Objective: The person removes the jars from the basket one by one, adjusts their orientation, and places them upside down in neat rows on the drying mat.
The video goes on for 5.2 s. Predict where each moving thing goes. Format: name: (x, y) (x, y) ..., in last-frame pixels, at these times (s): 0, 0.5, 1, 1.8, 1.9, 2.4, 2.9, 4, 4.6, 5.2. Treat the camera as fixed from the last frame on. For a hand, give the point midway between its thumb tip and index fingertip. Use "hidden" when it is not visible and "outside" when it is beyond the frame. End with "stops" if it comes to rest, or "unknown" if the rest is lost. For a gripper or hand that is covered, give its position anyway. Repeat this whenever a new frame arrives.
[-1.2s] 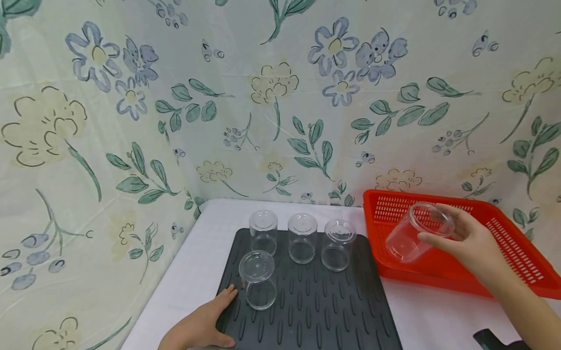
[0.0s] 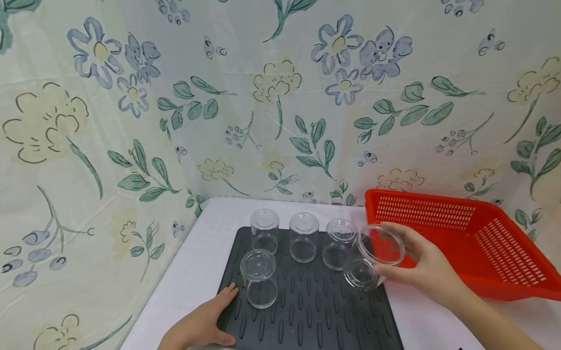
clear plastic jar: (373, 258) (352, 268) (344, 273) (333, 280) (332, 281) (329, 285) (327, 288) (323, 279) (322, 279) (328, 280)
left hand: (242, 316) (242, 315) (238, 277) (310, 268) (317, 269) (335, 272) (337, 274) (332, 264) (331, 263) (323, 266)
right hand: (382, 244) (362, 254) (352, 259) (338, 268) (337, 270) (334, 272) (334, 275) (327, 292) (324, 296) (344, 295)

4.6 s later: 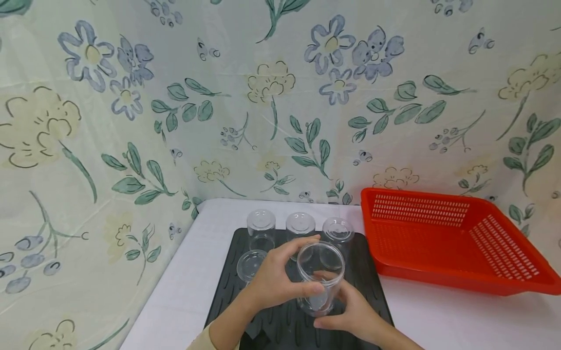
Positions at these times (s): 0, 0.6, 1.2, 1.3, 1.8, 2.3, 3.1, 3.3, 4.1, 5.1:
clear plastic jar: (318, 278) (324, 279) (339, 276) (342, 275) (341, 275) (340, 278) (336, 283) (335, 281) (315, 280) hidden
left hand: (326, 262) (318, 266) (316, 275) (318, 277) (326, 288) (333, 296) (335, 300) (332, 298) (264, 321) unknown
right hand: (320, 295) (341, 294) (369, 276) (373, 273) (375, 264) (361, 263) (351, 267) (350, 266) (329, 262) unknown

